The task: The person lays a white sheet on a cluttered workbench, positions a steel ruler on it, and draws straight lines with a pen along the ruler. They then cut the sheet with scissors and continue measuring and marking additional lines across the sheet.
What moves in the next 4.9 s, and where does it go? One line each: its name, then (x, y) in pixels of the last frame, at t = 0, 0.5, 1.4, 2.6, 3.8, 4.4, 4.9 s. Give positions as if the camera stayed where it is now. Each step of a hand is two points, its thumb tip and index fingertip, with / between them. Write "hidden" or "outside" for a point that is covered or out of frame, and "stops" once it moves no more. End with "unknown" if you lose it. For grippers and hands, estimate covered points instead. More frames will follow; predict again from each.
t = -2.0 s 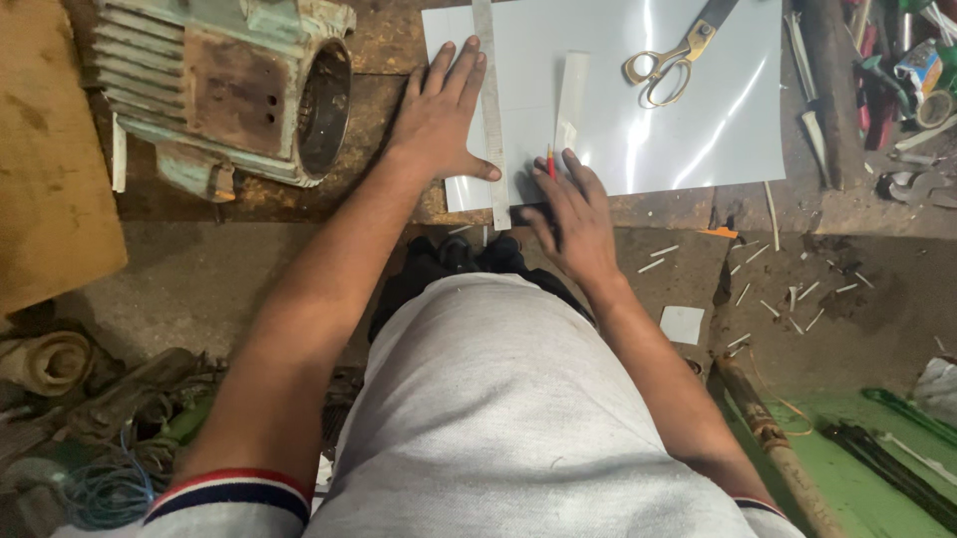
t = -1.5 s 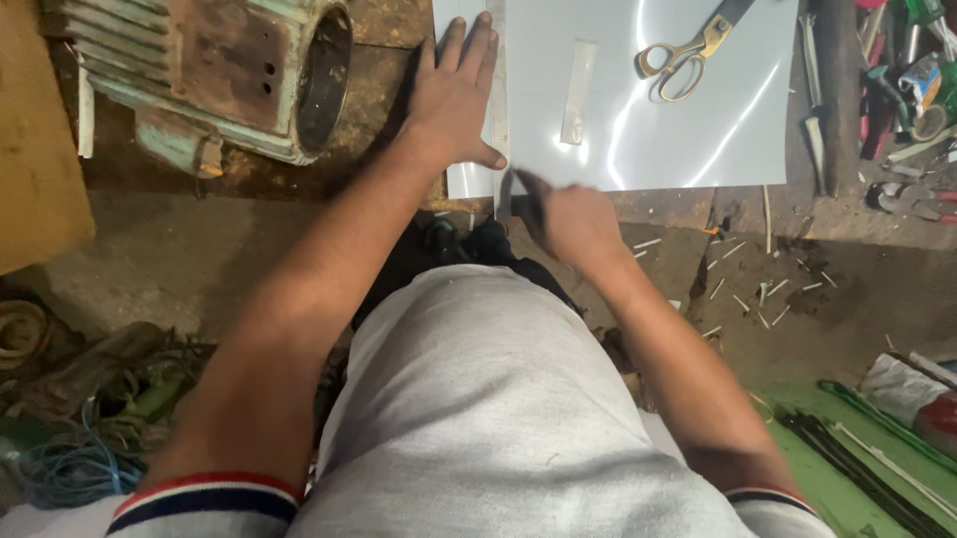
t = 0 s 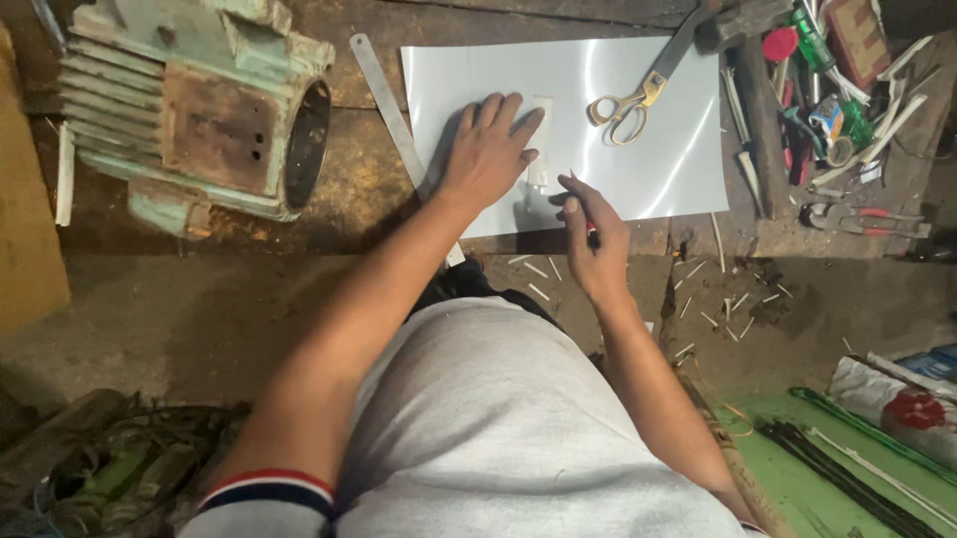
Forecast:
red pen: (588, 221) (586, 227) (547, 174) (574, 251) (548, 269) (527, 248) (514, 275)
small translucent plastic strip: (538, 142) (479, 102) (483, 104) (491, 238) (492, 254) stops
left hand: (533, 155)/(537, 115) (469, 113)/(470, 69) (474, 111)/(476, 66) (484, 250)/(485, 214) (489, 264)/(489, 233) stops
right hand: (569, 202)/(563, 180) (571, 211)/(569, 187) (540, 167)/(539, 149) (560, 243)/(555, 227) (531, 259)/(530, 243) (515, 240)/(514, 227) (507, 264)/(507, 238)

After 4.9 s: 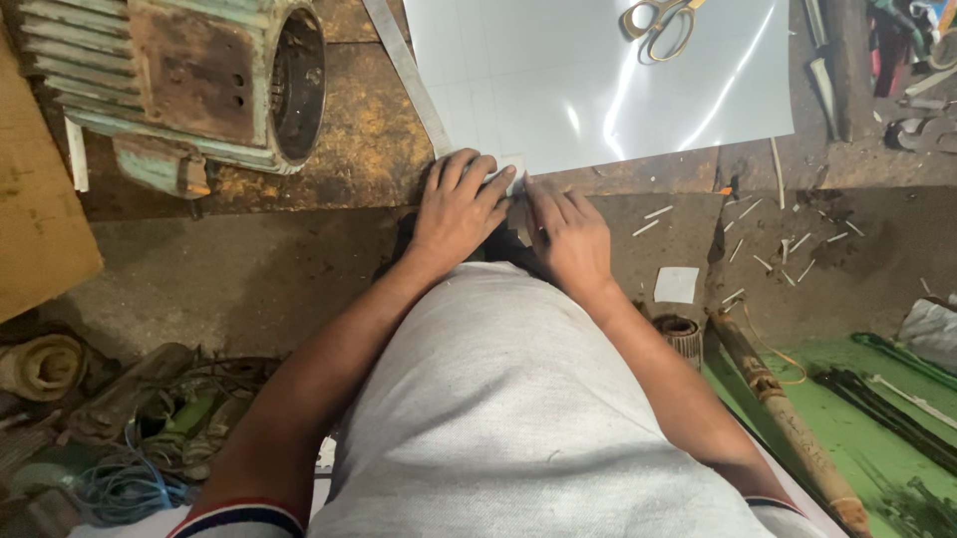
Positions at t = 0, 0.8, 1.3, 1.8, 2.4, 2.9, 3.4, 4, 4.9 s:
steel ruler: (416, 93) (477, 84) (500, 65) (501, 64) (502, 69) (501, 70) (501, 73) (502, 72) (484, 70)
red pen: (537, 217) (570, 154) (572, 146) (567, 149) (568, 146) (568, 156) (546, 150) (535, 127) (600, 102)
small translucent plastic strip: (514, 191) (607, 109) (610, 107) (610, 107) (610, 107) (610, 107) (610, 107) (610, 107) (591, 96)
left hand: (505, 206)/(510, 170) (490, 138)/(475, 60) (505, 129)/(479, 19) (506, 130)/(480, 19) (506, 156)/(478, 22) (508, 156)/(479, 24) (508, 153)/(480, 24) (509, 153)/(486, 25) (489, 149)/(468, 22)
right hand: (529, 205)/(529, 176) (540, 178)/(553, 137) (524, 199)/(553, 136) (522, 202)/(555, 136) (522, 201)/(553, 136) (559, 149)/(562, 125) (535, 150)/(531, 126) (528, 123)/(527, 94) (599, 138)/(584, 99)

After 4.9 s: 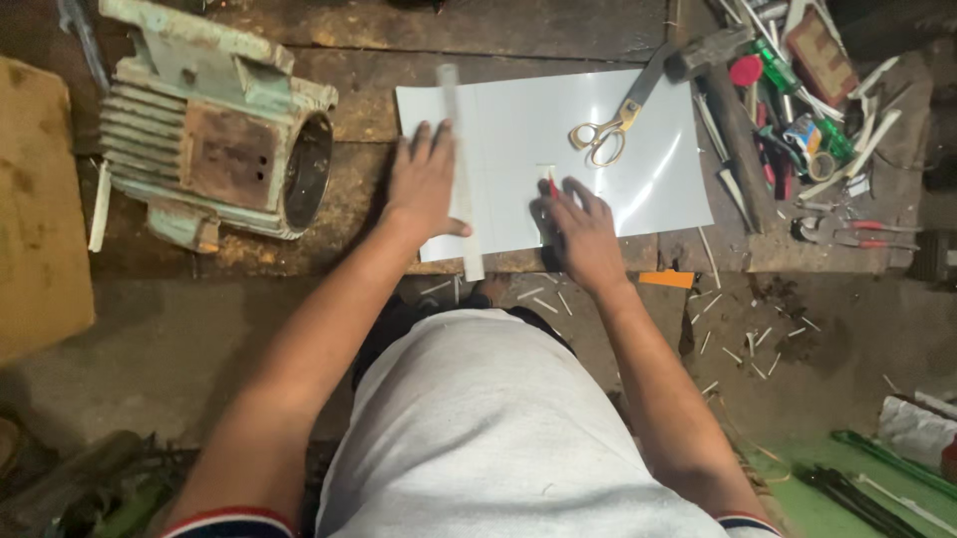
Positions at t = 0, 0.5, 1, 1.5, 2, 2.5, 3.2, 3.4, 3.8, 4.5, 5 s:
steel ruler: (461, 172) (429, 169) (429, 169) (429, 169) (429, 169) (429, 169) (429, 169) (429, 169) (429, 169) (429, 169) (433, 180)
red pen: (556, 200) (519, 277) (538, 272) (554, 291) (540, 274) (531, 268) (542, 215) (543, 216) (541, 216) (513, 121) (556, 184)
small translucent plastic strip: (547, 194) (505, 276) (508, 275) (504, 272) (503, 274) (504, 273) (492, 142) (493, 139) (491, 137) (491, 136) (554, 157)
left hand: (465, 236)/(449, 137) (494, 274)/(504, 239) (498, 278)/(501, 249) (499, 274)/(500, 247) (499, 278)/(500, 250) (497, 279)/(501, 247) (483, 143)/(484, 107) (481, 141)/(483, 104) (480, 139)/(482, 101) (482, 149)/(486, 101) (439, 200)/(433, 144)
right hand: (557, 228)/(543, 197) (515, 300)/(507, 275) (523, 288)/(520, 265) (542, 284)/(540, 261) (528, 267)/(525, 252) (520, 263)/(520, 251) (534, 207)/(531, 194) (534, 209)/(531, 196) (535, 209)/(530, 193) (505, 121)/(506, 100) (541, 215)/(542, 178)

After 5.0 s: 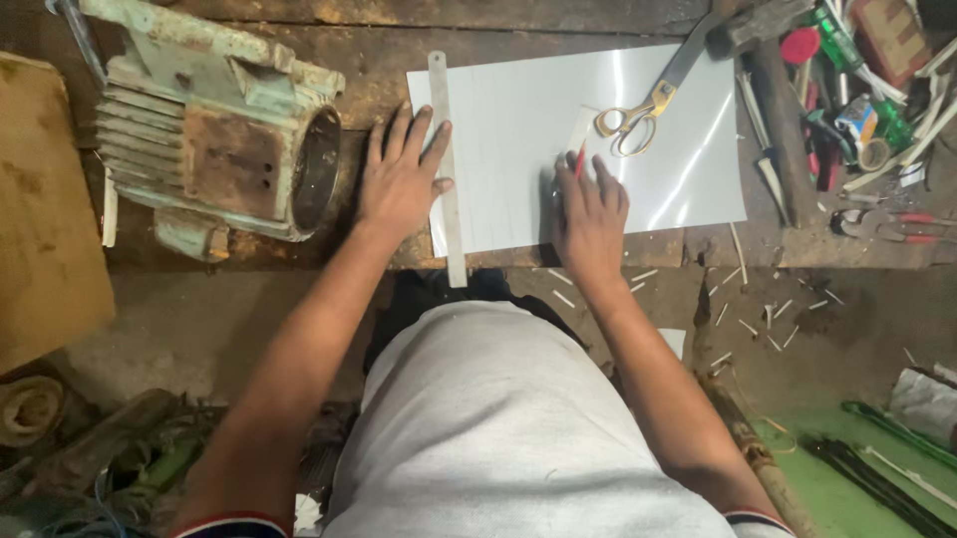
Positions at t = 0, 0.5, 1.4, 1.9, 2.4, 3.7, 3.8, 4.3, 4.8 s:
steel ruler: (447, 169) (517, 165) (519, 163) (519, 166) (518, 168) (513, 154) (512, 154) (477, 165) (465, 166)
red pen: (579, 170) (560, 196) (555, 195) (555, 196) (556, 196) (539, 97) (539, 82) (601, 209) (613, 223)
small translucent plastic strip: (577, 140) (574, 143) (574, 143) (574, 143) (574, 143) (574, 143) (574, 143) (574, 143) (544, 120)
left hand: (453, 184)/(447, 124) (516, 174)/(497, 94) (513, 193)/(497, 88) (506, 209)/(494, 91) (508, 210)/(494, 91) (510, 207)/(502, 93) (509, 205)/(502, 91) (481, 185)/(466, 116) (539, 136)/(538, 88)
right hand: (561, 203)/(564, 165) (524, 258)/(547, 194) (520, 256)/(542, 195) (517, 259)/(542, 195) (519, 258)/(544, 194) (524, 90)/(521, 66) (526, 78)/(520, 52) (589, 208)/(585, 184) (606, 221)/(603, 202)

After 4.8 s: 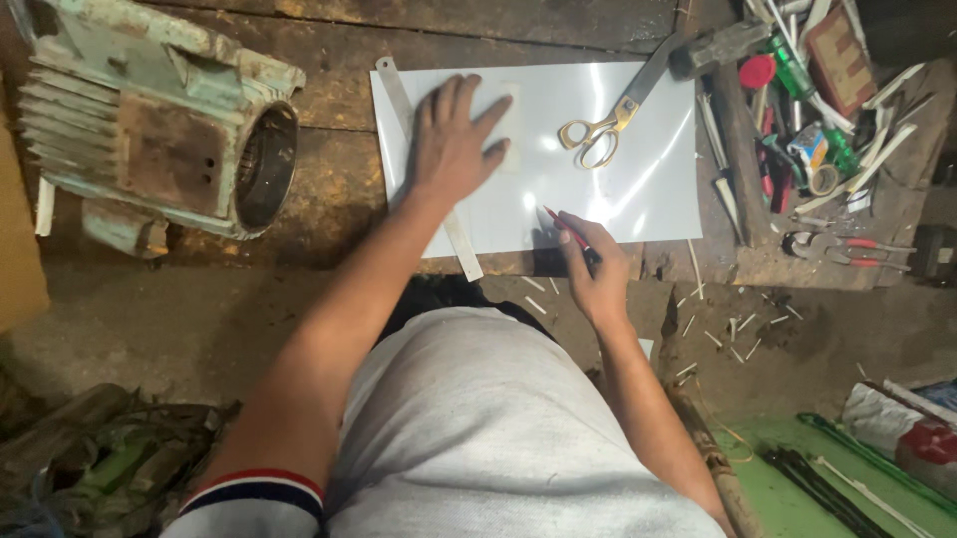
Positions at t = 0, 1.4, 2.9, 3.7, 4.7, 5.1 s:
steel ruler: (429, 169) (429, 169) (429, 169) (429, 169) (493, 159) (495, 159)
red pen: (573, 235) (519, 115) (537, 270) (509, 261) (538, 225) (537, 227)
small translucent plastic strip: (508, 129) (492, 113) (500, 269) (491, 263) (585, 200) (585, 200)
left hand: (505, 145)/(506, 97) (488, 139)/(490, 85) (494, 273)/(496, 244) (466, 245)/(475, 218) (488, 196)/(478, 113) (491, 197)/(480, 111)
right hand: (566, 233)/(565, 213) (512, 107)/(511, 89) (527, 270)/(528, 250) (513, 289)/(499, 253) (507, 270)/(530, 222) (506, 270)/(529, 223)

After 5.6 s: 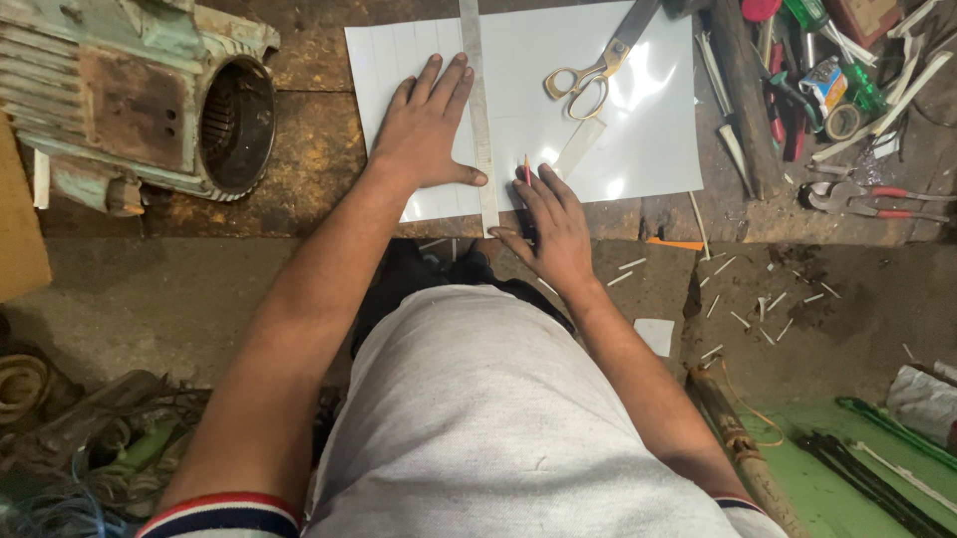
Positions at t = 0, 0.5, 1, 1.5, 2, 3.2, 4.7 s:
steel ruler: (480, 114) (482, 113) (482, 116) (486, 114) (460, 114) (376, 109) (376, 109)
red pen: (528, 182) (530, 187) (523, 226) (506, 45) (581, 230) (508, 229) (528, 211)
small translucent plastic strip: (577, 149) (577, 149) (577, 149) (577, 149) (577, 149) (473, 221) (472, 149)
left hand: (479, 187)/(462, 71) (481, 188)/(463, 71) (484, 187)/(469, 73) (484, 187)/(472, 78) (457, 162)/(440, 87) (475, 221)/(478, 188) (473, 152)/(474, 116)
right hand: (496, 233)/(521, 181) (501, 229)/(522, 185) (513, 227)/(513, 204) (493, 43)/(490, 21) (567, 218)/(565, 195) (505, 259)/(491, 232) (519, 210)/(519, 187)

